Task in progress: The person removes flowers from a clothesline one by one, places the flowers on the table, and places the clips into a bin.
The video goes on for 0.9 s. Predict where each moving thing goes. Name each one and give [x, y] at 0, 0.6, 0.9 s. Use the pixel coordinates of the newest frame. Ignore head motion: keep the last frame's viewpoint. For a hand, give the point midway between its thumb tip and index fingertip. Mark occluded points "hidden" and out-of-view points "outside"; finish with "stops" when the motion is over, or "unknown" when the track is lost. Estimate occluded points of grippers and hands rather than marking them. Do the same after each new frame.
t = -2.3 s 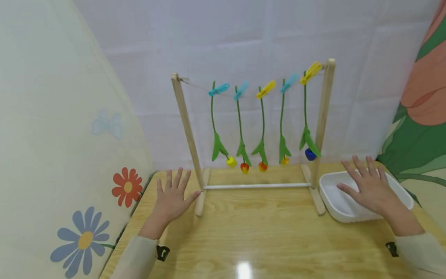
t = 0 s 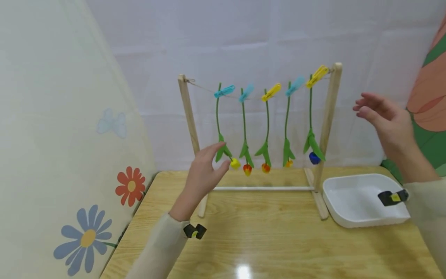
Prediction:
left hand: [213, 151] [228, 139] [240, 137]
right hand: [343, 104] [344, 85] [341, 78]

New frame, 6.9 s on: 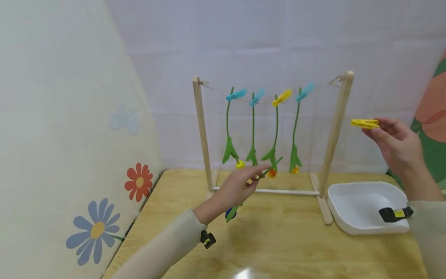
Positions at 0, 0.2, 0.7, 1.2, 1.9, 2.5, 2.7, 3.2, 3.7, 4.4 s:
blue artificial tulip: [248, 187] [240, 188] [238, 181] [253, 183] [245, 194] [240, 201] [240, 202] [239, 206] [249, 210] [249, 210]
yellow clothespin: [365, 123] [360, 134] [362, 151] [365, 169] [363, 185] [363, 189] [363, 189] [352, 216] stops
left hand: [250, 173] [245, 176] [237, 180] [236, 187] [247, 193] [252, 198] [253, 199] [255, 202] [257, 204] [259, 195]
right hand: [355, 124] [350, 134] [354, 152] [355, 170] [354, 184] [355, 186] [354, 187] [353, 187] [350, 183] [340, 166]

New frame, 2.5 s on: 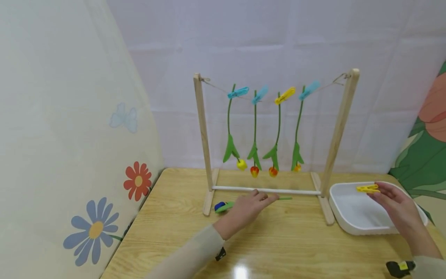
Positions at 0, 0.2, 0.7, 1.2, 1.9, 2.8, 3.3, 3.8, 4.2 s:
blue artificial tulip: [245, 202] [245, 204] [244, 207] [255, 212] stops
yellow clothespin: [368, 189] [368, 189] [357, 217] stops
left hand: [253, 198] [254, 199] [256, 202] [258, 204] [260, 195] [265, 166] [269, 153] [273, 138] [275, 129]
right hand: [358, 186] [357, 187] [356, 187] [353, 183] [344, 166] [339, 132] [336, 116] [328, 103] [319, 95]

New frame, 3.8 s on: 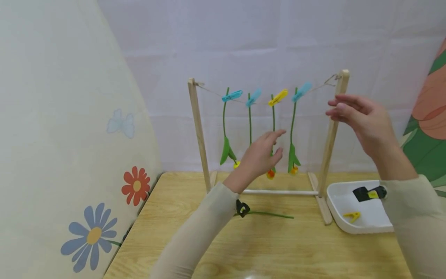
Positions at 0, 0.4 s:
right hand: [319, 103] [310, 96]

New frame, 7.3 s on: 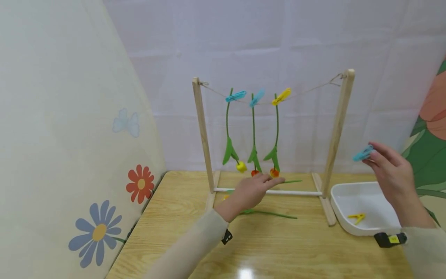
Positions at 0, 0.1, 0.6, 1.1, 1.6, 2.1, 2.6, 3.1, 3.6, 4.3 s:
yellow-orange artificial tulip: [258, 188] [258, 190] [261, 193] [253, 195] [253, 197] [253, 198] [253, 199] stops
light blue clothespin: [363, 153] [364, 155] [373, 165] [377, 177] [384, 186] [380, 189] [374, 194] [350, 204] stops
left hand: [258, 181] [261, 183] [266, 187] [269, 192] [270, 196] [270, 199] [271, 202] [269, 202] [272, 199] [268, 190]
right hand: [353, 148] [354, 149] [362, 160] [365, 170] [369, 178] [365, 180] [357, 186] [348, 187] [344, 182] [338, 168]

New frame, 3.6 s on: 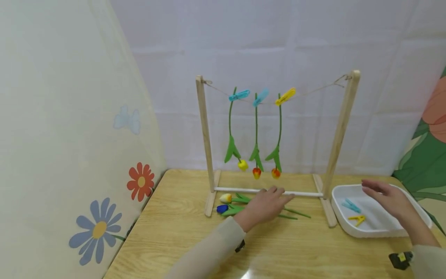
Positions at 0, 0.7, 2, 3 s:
left hand: [273, 199] [269, 190] [258, 159] [261, 134]
right hand: [345, 183] [340, 169] [328, 129] [308, 100]

